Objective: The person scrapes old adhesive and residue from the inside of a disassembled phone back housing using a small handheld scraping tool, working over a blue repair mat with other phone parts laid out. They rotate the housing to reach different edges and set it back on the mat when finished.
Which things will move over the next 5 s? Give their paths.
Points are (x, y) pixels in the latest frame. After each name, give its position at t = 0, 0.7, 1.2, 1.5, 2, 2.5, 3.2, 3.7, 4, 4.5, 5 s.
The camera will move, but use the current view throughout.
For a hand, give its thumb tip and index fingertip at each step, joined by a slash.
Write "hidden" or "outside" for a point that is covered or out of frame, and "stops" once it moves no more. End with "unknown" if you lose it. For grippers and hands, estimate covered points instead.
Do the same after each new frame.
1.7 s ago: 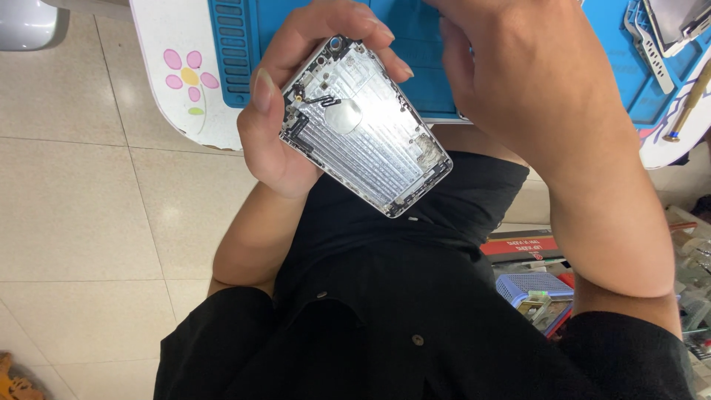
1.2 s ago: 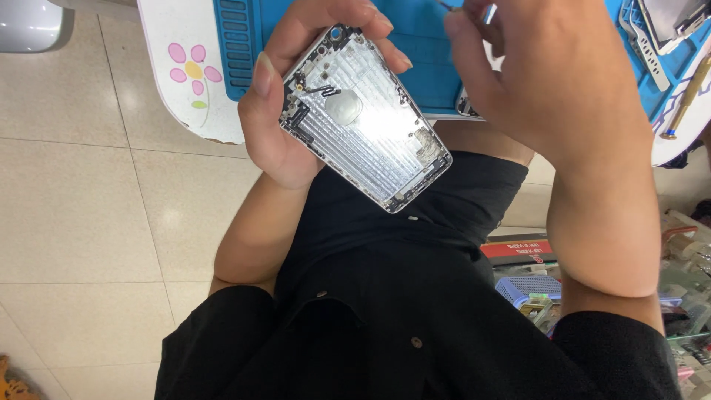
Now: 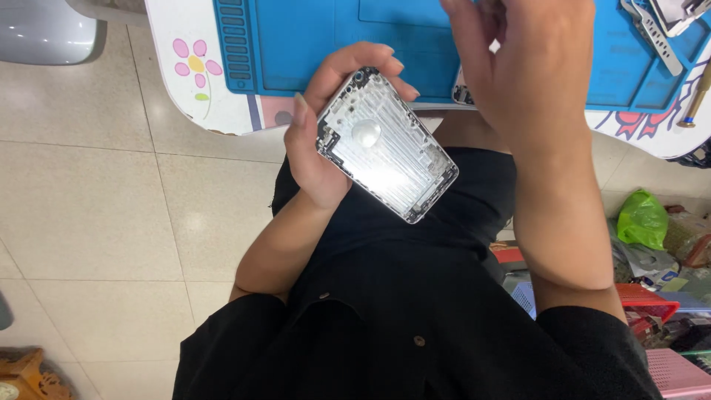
silver phone back housing: (386, 146) (379, 145) (391, 239) (419, 291) (444, 349) (429, 270) (459, 263) (461, 246) (469, 248) (472, 242) (460, 240)
gold precision screwdriver: (489, 11) (461, 157) (448, 223) (474, 277) (491, 306) (514, 261) (575, 291) (496, 246) (493, 231) (496, 221) (489, 205)
left hand: (290, 101)/(378, 66) (280, 90)/(377, 60) (304, 151)/(407, 135) (343, 215)/(441, 192) (380, 338)/(463, 237) (364, 243)/(446, 175) (417, 185)/(495, 202) (407, 180)/(474, 197) (414, 190)/(482, 197) (424, 183)/(486, 195) (425, 170)/(478, 182)
right hand: (466, 15)/(475, 13) (466, 18)/(471, 11) (451, 232)/(442, 200) (488, 304)/(456, 250) (474, 319)/(478, 284) (498, 270)/(506, 230) (580, 291)/(588, 267) (485, 256)/(509, 234) (480, 246)/(499, 222) (485, 231)/(502, 210) (507, 230)/(495, 197)

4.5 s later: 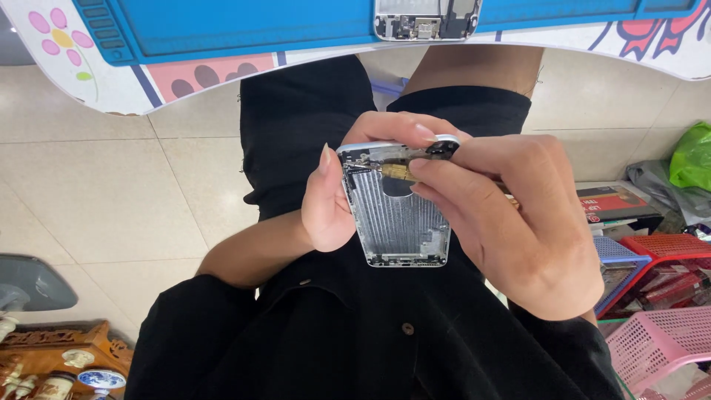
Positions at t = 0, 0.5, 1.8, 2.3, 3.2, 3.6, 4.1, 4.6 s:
silver phone back housing: (399, 204) (393, 203) (394, 206) (394, 208) (392, 204) (391, 201) (391, 199) (383, 184)
gold precision screwdriver: (424, 176) (414, 157) (418, 159) (414, 157) (408, 152) (406, 148) (421, 150) (575, 76)
left hand: (325, 138)/(420, 145) (331, 123)/(418, 130) (322, 125)/(417, 131) (325, 123)/(420, 132) (320, 119)/(419, 119) (319, 115)/(416, 118) (313, 111)/(415, 110) (303, 98)/(405, 90)
right hand: (419, 190)/(421, 162) (443, 186)/(413, 146) (408, 172)/(415, 170) (403, 171)/(400, 163) (400, 176)/(392, 166) (404, 168)/(392, 159) (411, 168)/(419, 166) (535, 88)/(576, 81)

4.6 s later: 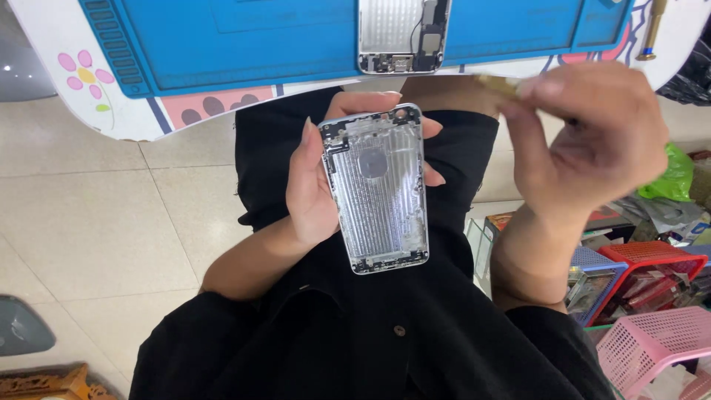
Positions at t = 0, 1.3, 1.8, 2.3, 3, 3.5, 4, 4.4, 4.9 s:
silver phone back housing: (377, 190) (390, 199) (389, 200) (394, 207) (394, 204) (392, 201) (386, 199) (391, 198) (401, 215)
gold precision screwdriver: (528, 97) (538, 35) (564, 60) (409, 201) (408, 212) (407, 209) (401, 205) (410, 205) (412, 220)
left hand: (307, 119)/(392, 111) (323, 124)/(402, 121) (324, 126)/(413, 116) (315, 130)/(421, 109) (316, 130)/(422, 116) (313, 129)/(416, 114) (310, 127)/(405, 112) (313, 128)/(411, 116) (322, 135)/(429, 125)
right hand: (499, 107)/(528, 100) (529, 46)/outside (553, 85)/(581, 49) (408, 209)/(396, 187) (414, 223)/(396, 200) (408, 219)/(393, 199) (419, 227)/(387, 198) (419, 238)/(389, 203) (433, 258)/(395, 217)

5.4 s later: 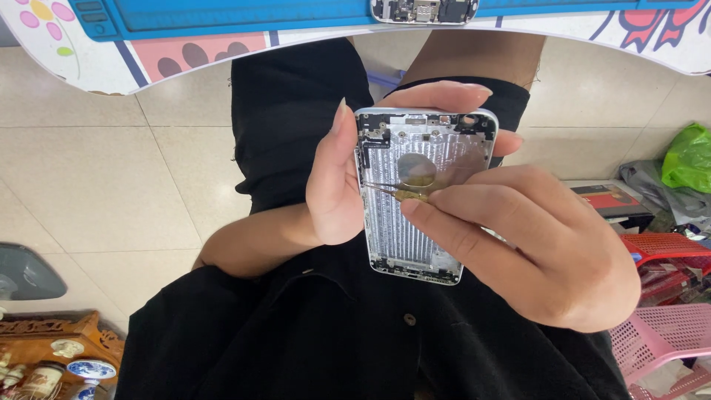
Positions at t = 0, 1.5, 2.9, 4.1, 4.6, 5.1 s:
silver phone back housing: (422, 196) (422, 176) (404, 239) (407, 226) (424, 213) (427, 226)
gold precision screwdriver: (435, 203) (528, 193) (501, 274) (413, 294) (535, 269) (439, 231)
left hand: (336, 95)/(463, 88) (314, 82)/(443, 77) (313, 295)/(372, 290) (319, 272)/(400, 251) (359, 89)/(488, 112) (407, 105)/(508, 143)
right hand: (457, 244)/(416, 196) (552, 201)/(580, 152) (419, 260)/(426, 251) (391, 249)/(397, 236) (523, 291)/(565, 276) (460, 250)/(448, 225)

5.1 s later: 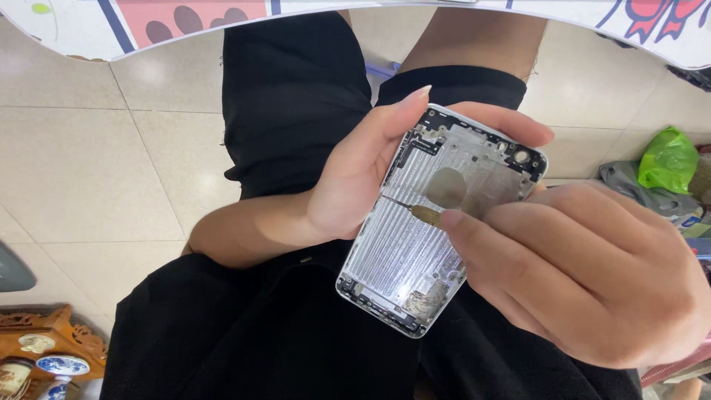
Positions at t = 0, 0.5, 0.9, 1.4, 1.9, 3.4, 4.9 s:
silver phone back housing: (437, 219) (435, 211) (435, 211) (438, 209) (433, 206) (426, 182) (421, 188)
gold precision screwdriver: (450, 223) (456, 207) (450, 205) (455, 205) (447, 203) (435, 176) (511, 176)
left hand: (422, 91)/(523, 134) (405, 82)/(517, 118) (400, 83)/(510, 117) (402, 81)/(510, 117) (392, 78)/(501, 110) (356, 58)/(466, 86) (347, 64)/(471, 78)
right hand: (470, 244)/(461, 218) (476, 228)/(458, 206) (471, 230)/(452, 208) (467, 222)/(457, 202) (466, 222)/(452, 198) (443, 201)/(430, 182) (508, 187)/(545, 165)

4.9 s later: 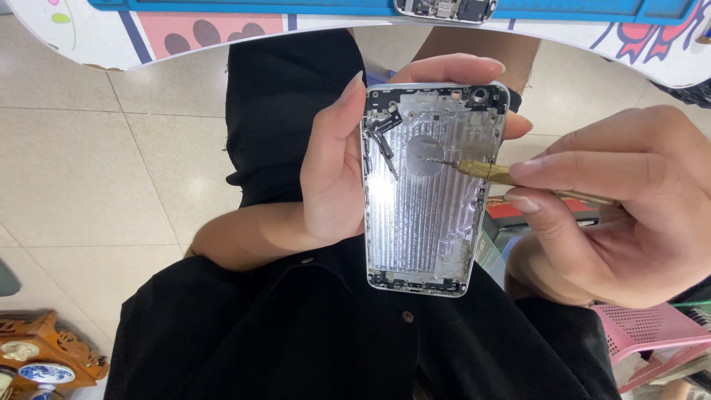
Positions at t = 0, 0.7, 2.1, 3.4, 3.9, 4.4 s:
silver phone back housing: (428, 189) (439, 193) (458, 114) (433, 153) stops
gold precision screwdriver: (513, 177) (575, 195) outside hidden hidden hidden
left hand: (356, 71)/(474, 83) (373, 74)/(482, 105) outside/(488, 13) (360, 27)/(470, 38) stops
right hand: (510, 187)/(546, 165) (563, 205)/(606, 176) (573, 34)/outside (581, 19)/outside (583, 20)/outside (583, 18)/outside

